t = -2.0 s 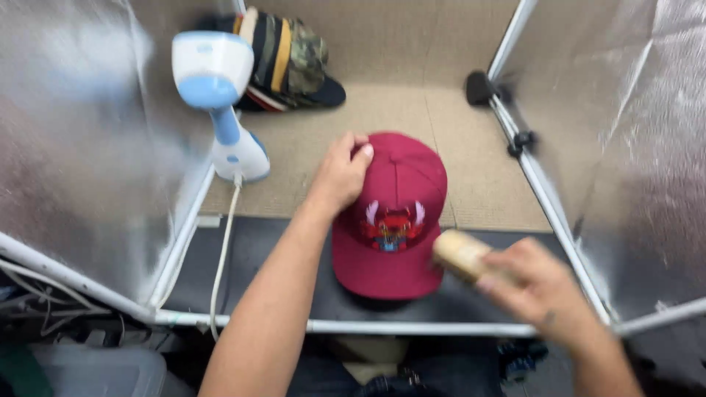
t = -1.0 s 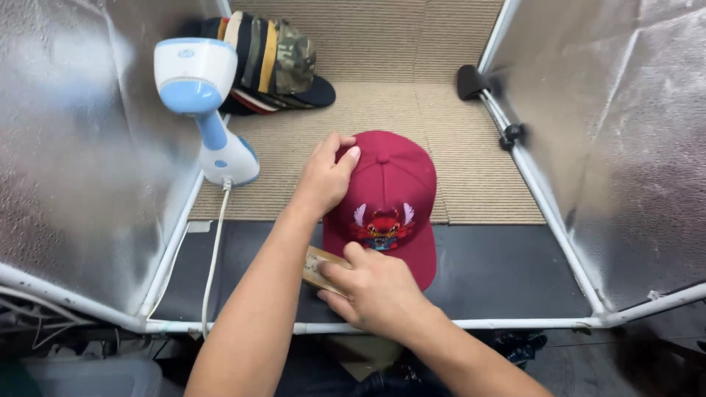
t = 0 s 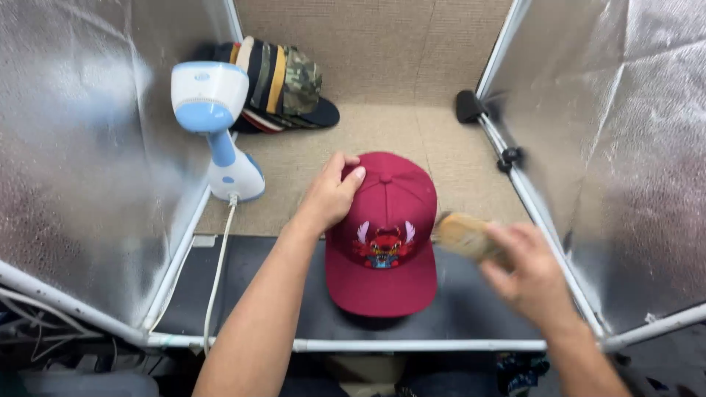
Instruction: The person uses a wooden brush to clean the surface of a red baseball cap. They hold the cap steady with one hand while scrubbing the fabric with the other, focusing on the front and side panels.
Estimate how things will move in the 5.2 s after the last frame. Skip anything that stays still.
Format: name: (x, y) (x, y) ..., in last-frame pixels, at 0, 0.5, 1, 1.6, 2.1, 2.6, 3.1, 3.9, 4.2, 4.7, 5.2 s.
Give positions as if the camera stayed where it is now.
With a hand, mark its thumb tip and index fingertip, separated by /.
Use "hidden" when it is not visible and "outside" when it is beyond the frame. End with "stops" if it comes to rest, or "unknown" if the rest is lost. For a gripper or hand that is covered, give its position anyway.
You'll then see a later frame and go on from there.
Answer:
wooden brush: (472, 238) (415, 210) (416, 178) (432, 163) (449, 196) (446, 187) (399, 153) (451, 201) (394, 163) (447, 223) (455, 219)
left hand: (363, 170)/(360, 162) (360, 175)/(359, 166) (405, 234)/(389, 207) (418, 231)/(390, 219) (418, 229)/(396, 200) stops
right hand: (482, 263)/(490, 230) (418, 236)/(434, 200) (428, 205)/(423, 185) (435, 155)/(430, 167) (429, 186)/(438, 197) (416, 170)/(424, 191) (403, 143)/(397, 151) (431, 186)/(428, 197) (428, 173)/(423, 163) (454, 216)/(446, 219) (460, 214)/(457, 213)

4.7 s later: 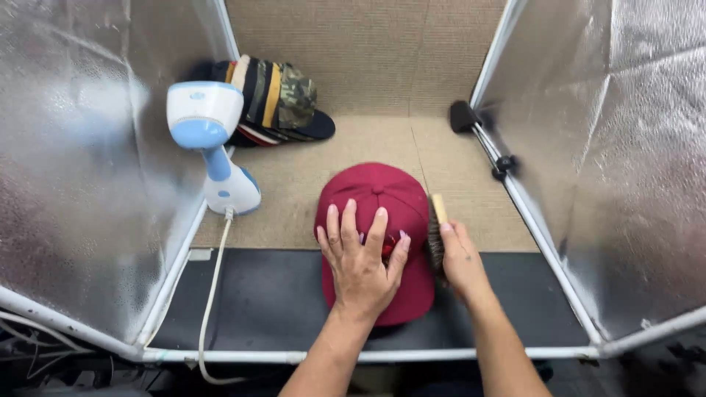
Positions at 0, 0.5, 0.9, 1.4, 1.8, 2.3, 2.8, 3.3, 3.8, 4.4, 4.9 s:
wooden brush: (438, 229) (445, 225) (409, 169) (400, 159) (398, 180) (375, 158) (402, 178) (408, 163) (320, 169) (318, 176) (305, 220)
left hand: (408, 242)/(385, 212) (406, 240)/(385, 212) (404, 240)/(383, 212) (414, 189)/(384, 155) (392, 207)/(409, 174) (382, 154)/(381, 159) (391, 189)/(402, 179) (394, 165)/(405, 163) (321, 164)/(318, 174) (316, 174)/(315, 176) (301, 215)/(302, 226)
right hand: (445, 223)/(438, 225) (449, 221)/(447, 220) (419, 163)/(426, 187) (393, 183)/(423, 166) (370, 252)/(384, 215) stops

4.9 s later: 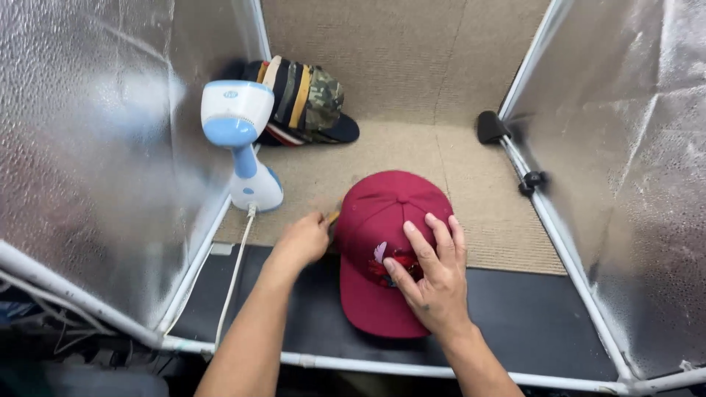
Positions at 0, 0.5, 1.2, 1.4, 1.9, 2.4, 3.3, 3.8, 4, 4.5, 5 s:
wooden brush: (327, 226) (324, 245) (339, 203) (324, 233) (389, 182) (341, 201) (375, 182) (397, 169) (335, 200) (374, 171) (402, 164)
left hand: (323, 221)/(323, 232) (321, 250)/(318, 240) (339, 212)/(330, 197) (321, 238)/(317, 236) (390, 201)/(386, 188) (335, 218)/(327, 201) (373, 204)/(368, 188) (395, 165)/(394, 162) (354, 182)/(345, 193) (377, 168)/(363, 181) (396, 158)/(401, 159)

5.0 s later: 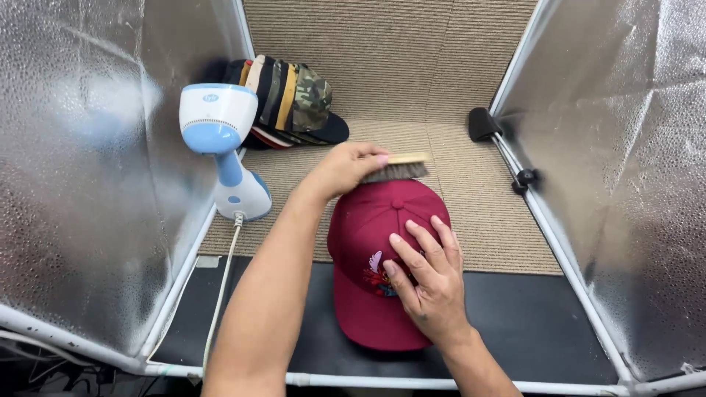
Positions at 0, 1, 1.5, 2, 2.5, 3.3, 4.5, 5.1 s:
wooden brush: (394, 167) (419, 181) (398, 174) (361, 164) (345, 199) (316, 250) (396, 164) (402, 185)
left hand: (386, 160)/(392, 161) (412, 174)/(419, 167) (385, 182)/(390, 165) (353, 175)/(355, 157) (346, 223)/(338, 193) (315, 257)/(308, 245) (380, 251)/(370, 240) (388, 245)/(385, 224)
right hand: (389, 264)/(393, 239) (389, 263)/(393, 237) (388, 264)/(392, 238) (389, 262)/(392, 237) (384, 263)/(391, 239) (383, 262)/(389, 239) (403, 162)/(401, 170) (434, 194)/(428, 196)

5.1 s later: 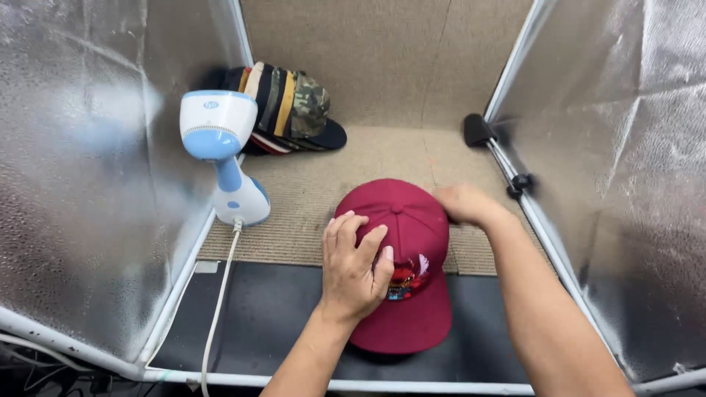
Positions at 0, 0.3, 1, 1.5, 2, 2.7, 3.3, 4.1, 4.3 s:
wooden brush: (400, 191) (404, 203) (452, 229) (460, 216) (412, 250) (435, 225) (358, 299) (429, 273) (409, 229)
left hand: (387, 249)/(384, 229) (371, 203)/(377, 180) (379, 196)/(376, 179) (375, 196)/(378, 180) (377, 195)/(377, 179) (382, 196)/(381, 183) (377, 198)/(379, 184) stops
right hand: (432, 200)/(426, 202) (421, 208)/(414, 182) (464, 237)/(467, 211) (468, 214)/(471, 199) (426, 281)/(427, 246) (442, 253)/(449, 223) (373, 309)/(350, 301) (451, 303)/(445, 274) (428, 255)/(428, 229)

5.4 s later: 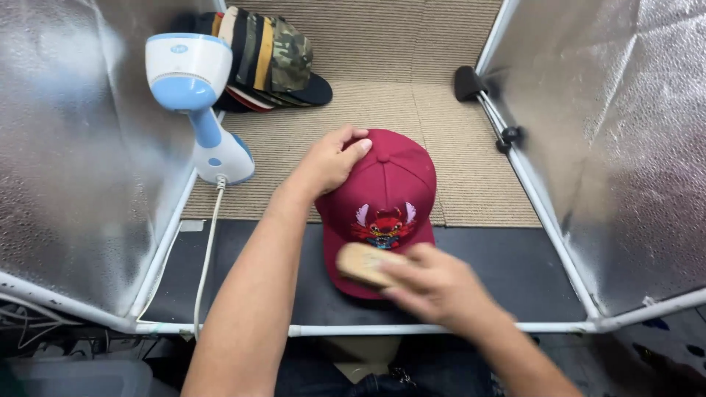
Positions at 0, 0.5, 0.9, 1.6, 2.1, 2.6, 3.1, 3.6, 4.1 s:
wooden brush: (375, 267) (370, 282) (425, 273) (373, 275) (459, 253) (452, 234) (431, 170) (447, 196) (438, 198)
left hand: (366, 144)/(368, 137) (368, 143)/(370, 136) (366, 142)/(366, 131) (370, 139)/(372, 130) (308, 249)/(274, 231) (377, 288)/(378, 282) (378, 287)/(379, 278) stops
right hand: (391, 294)/(381, 267) (383, 309)/(376, 282) (440, 300)/(432, 274) (387, 295)/(377, 273) (472, 281)/(470, 237) (469, 251)/(459, 219) (438, 198)/(450, 159) (448, 182)/(434, 176) (442, 183)/(428, 187)

